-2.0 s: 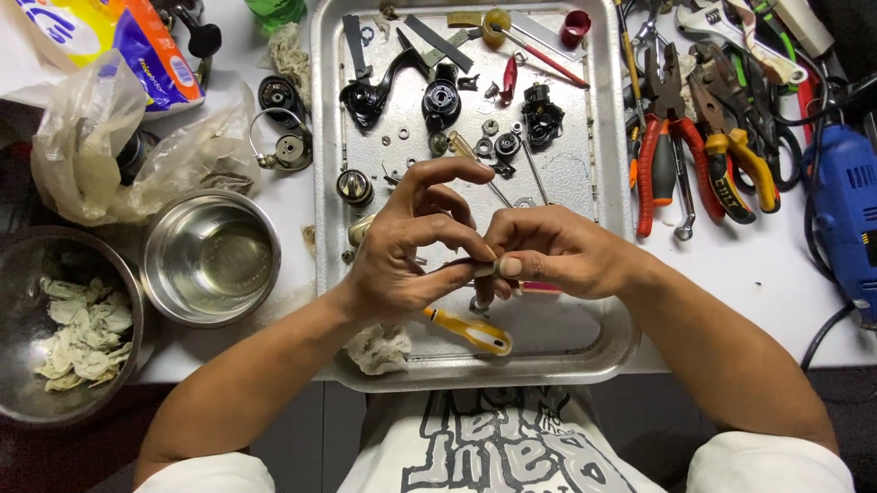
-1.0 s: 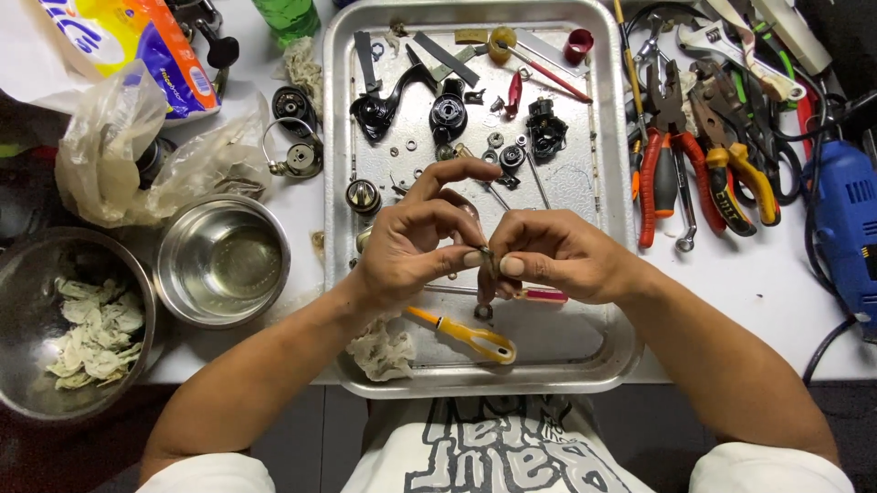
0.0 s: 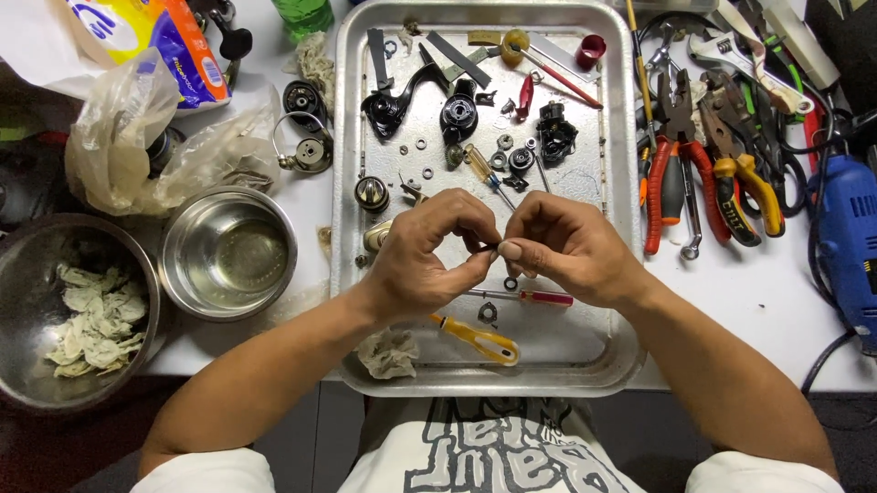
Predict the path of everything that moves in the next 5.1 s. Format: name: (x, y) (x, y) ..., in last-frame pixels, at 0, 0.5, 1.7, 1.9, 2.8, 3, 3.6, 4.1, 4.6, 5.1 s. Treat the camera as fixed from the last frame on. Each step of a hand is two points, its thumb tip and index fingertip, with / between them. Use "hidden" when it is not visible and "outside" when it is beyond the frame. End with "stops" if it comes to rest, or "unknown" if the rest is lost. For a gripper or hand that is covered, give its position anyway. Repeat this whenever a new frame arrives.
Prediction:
small metal reel part: (493, 249) (499, 248) (500, 260) (501, 259) (500, 261) (501, 257) (500, 253) (486, 232) (499, 238) (503, 244)
small piece of sandpaper: (502, 249) (508, 251) (508, 263) (508, 262) (506, 263) (507, 260) (505, 255) (521, 240) (520, 235) (509, 242)
left hand: (495, 250)/(500, 240) (498, 245)/(502, 238) (496, 262)/(494, 255) (496, 261)/(494, 254) (499, 262)/(500, 252) (497, 260)/(496, 248) (497, 256)/(500, 243) (482, 236)/(479, 220) (495, 246)/(494, 231) (498, 248)/(503, 243)
right hand: (505, 249)/(508, 247) (509, 244)/(500, 247) (509, 263)/(506, 263) (510, 263)/(506, 261) (503, 263)/(505, 261) (505, 263)/(504, 264) (504, 254)/(500, 253) (529, 240)/(527, 227) (530, 236)/(526, 224) (514, 248)/(515, 243)

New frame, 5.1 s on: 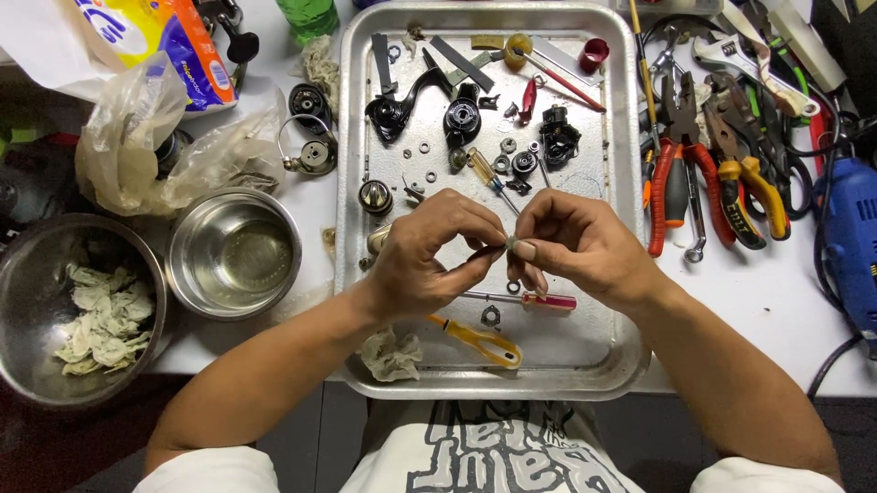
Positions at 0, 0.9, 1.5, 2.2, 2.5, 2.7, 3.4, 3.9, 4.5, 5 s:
small metal reel part: (504, 245) (508, 260) (506, 270) (502, 249) (496, 259) (498, 262) (505, 264) (501, 259) (500, 254) (501, 252)
small piece of sandpaper: (511, 244) (517, 261) (516, 270) (511, 252) (504, 257) (505, 264) (512, 268) (508, 263) (505, 257) (506, 256)
left hand: (499, 249)/(505, 244) (505, 258)/(508, 249) (505, 265)/(509, 261) (501, 252)/(501, 238) (507, 263)/(509, 251) (501, 262)/(506, 253) (501, 262)/(503, 253) (497, 261)/(498, 249) (495, 256)/(496, 245) (497, 253)/(497, 240)
right hand: (516, 249)/(516, 244) (515, 265)/(510, 271) (516, 275)/(511, 278) (519, 252)/(517, 267) (512, 259)/(508, 277) (512, 265)/(511, 282) (514, 266)/(507, 284) (511, 262)/(503, 280) (507, 257)/(502, 275) (509, 253)/(502, 272)

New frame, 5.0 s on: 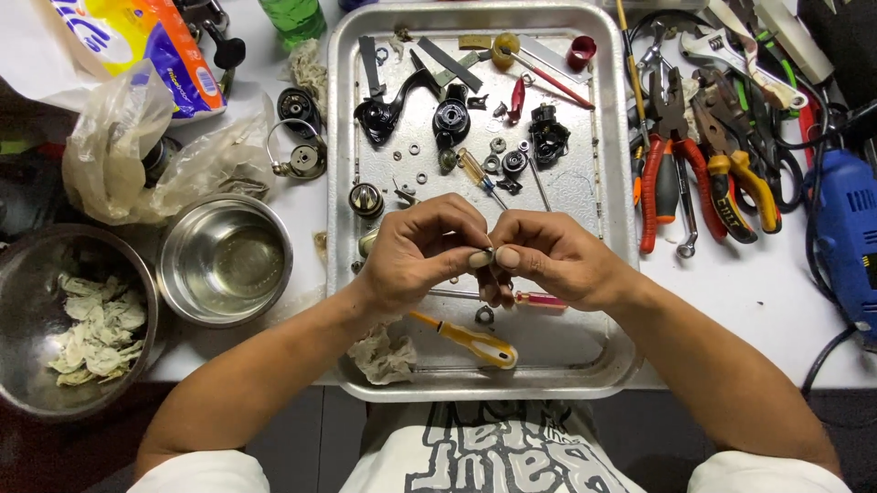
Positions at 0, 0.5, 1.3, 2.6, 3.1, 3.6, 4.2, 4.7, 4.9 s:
small metal reel part: (489, 252) (478, 244) (493, 251) (491, 268) (488, 276) (488, 275) (493, 266) (490, 243) (491, 242)
small piece of sandpaper: (495, 256) (504, 252) (519, 237) (498, 267) (495, 276) (496, 275) (501, 269) (504, 254) (499, 247)
left hand: (486, 254)/(486, 240) (476, 247)/(474, 235) (493, 259)/(492, 245) (495, 260)/(498, 262) (496, 267)/(496, 273) (495, 271)/(497, 271) (494, 269)/(491, 260) (485, 249)/(483, 235) (489, 251)/(483, 234)
right hand: (497, 254)/(492, 272) (512, 250)/(511, 259) (528, 234)/(517, 237) (505, 261)/(502, 278) (499, 271)/(506, 278) (504, 273)/(497, 260) (506, 271)/(498, 264) (510, 250)/(508, 236) (506, 248)/(504, 239)

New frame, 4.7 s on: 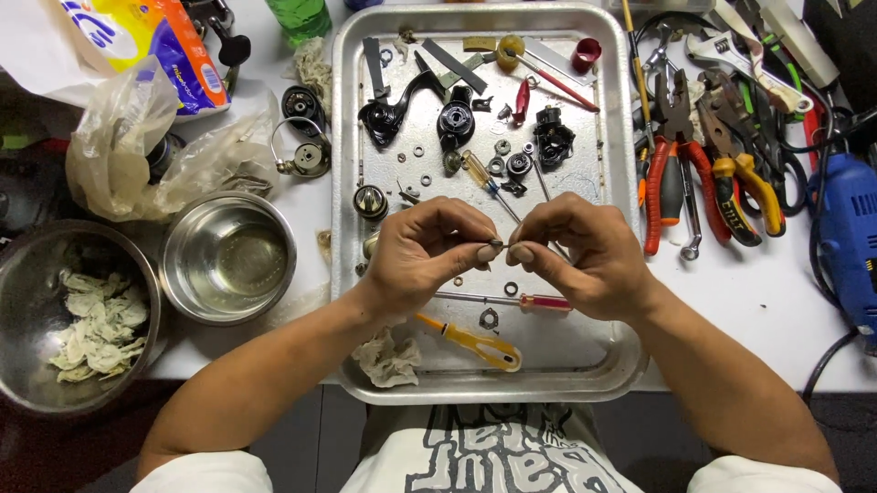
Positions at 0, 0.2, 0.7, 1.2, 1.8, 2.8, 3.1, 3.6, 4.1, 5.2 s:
small metal reel part: (496, 244) (497, 243) (502, 256) (499, 263) (499, 266) (497, 270) (500, 255) (498, 254) (499, 264) (498, 277)
small piece of sandpaper: (510, 255) (505, 248) (511, 258) (504, 261) (506, 266) (502, 271) (512, 253) (515, 258) (506, 261) (507, 276)
left hand: (491, 249)/(489, 236) (495, 251)/(490, 235) (500, 264)/(499, 252) (497, 263)/(498, 259) (499, 261)/(499, 263) (500, 265)/(499, 265) (495, 260)/(495, 250) (496, 259)/(496, 247) (498, 260)/(497, 260) (502, 276)/(497, 271)
right hand: (516, 251)/(514, 237) (512, 248)/(510, 240) (518, 255)/(513, 259) (506, 261)/(507, 272) (508, 257)/(508, 274) (505, 265)/(510, 278) (517, 248)/(515, 260) (521, 256)/(521, 259) (509, 258)/(509, 264) (507, 272)/(508, 274)

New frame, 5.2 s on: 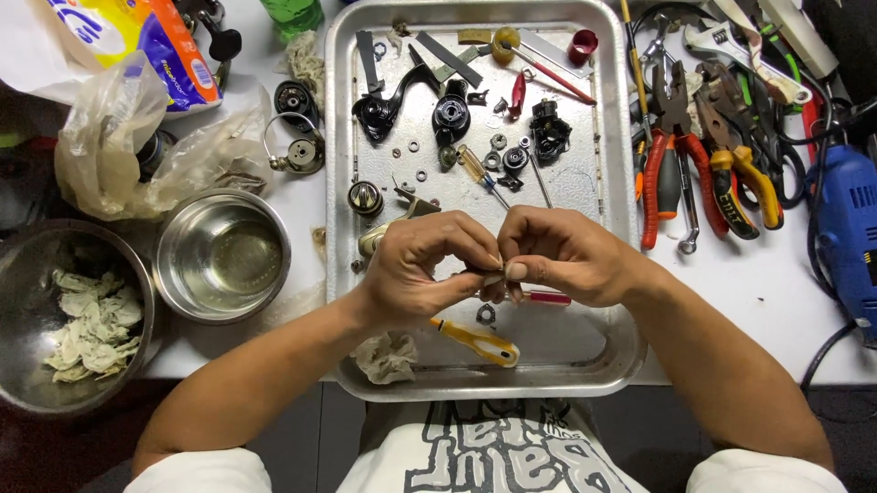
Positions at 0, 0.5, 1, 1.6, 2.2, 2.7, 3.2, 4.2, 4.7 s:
small metal reel part: (493, 274) (492, 275) (491, 275) (488, 246) (493, 251) (496, 246) (499, 268) (500, 280) (497, 280)
small piece of sandpaper: (503, 273) (500, 272) (497, 272) (495, 256) (500, 248) (514, 255) (508, 263) (507, 281) (504, 280)
left hand: (498, 273)/(492, 267) (499, 276)/(497, 270) (498, 274)/(496, 269) (486, 251)/(480, 235) (495, 257)/(491, 244) (496, 250)/(495, 238) (502, 269)/(505, 260) (501, 278)/(502, 269) (502, 279)/(502, 274)
right hand: (503, 268)/(504, 271) (502, 269)/(506, 272) (493, 270)/(500, 272) (501, 253)/(505, 238) (501, 250)/(503, 251) (516, 255)/(513, 264) (505, 270)/(508, 273) (510, 284)/(510, 275) (506, 286)/(511, 276)

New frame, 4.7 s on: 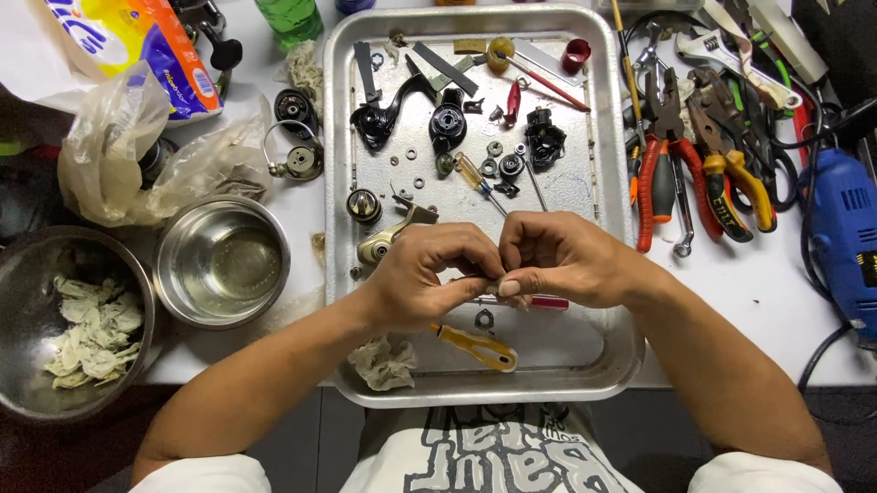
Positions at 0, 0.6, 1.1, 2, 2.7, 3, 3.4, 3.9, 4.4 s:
small metal reel part: (493, 283) (492, 281) (492, 279) (488, 272) (491, 272) (485, 276) (482, 277) (481, 258) (491, 260)
small piece of sandpaper: (500, 283) (499, 283) (499, 281) (493, 274) (497, 275) (492, 277) (489, 276) (501, 270) (514, 265)
left hand: (498, 282)/(498, 277) (496, 281)/(496, 276) (497, 278)/(497, 270) (494, 273)/(492, 268) (490, 272)/(487, 264) (490, 273)/(487, 268) (491, 275)/(489, 270) (478, 265)/(472, 250) (490, 270)/(484, 253)
right hand: (502, 289)/(507, 280) (501, 286)/(503, 275) (499, 283)/(505, 269) (496, 273)/(500, 260) (496, 277)/(500, 263) (493, 276)/(500, 263) (489, 277)/(498, 265) (506, 269)/(498, 251) (517, 260)/(516, 256)

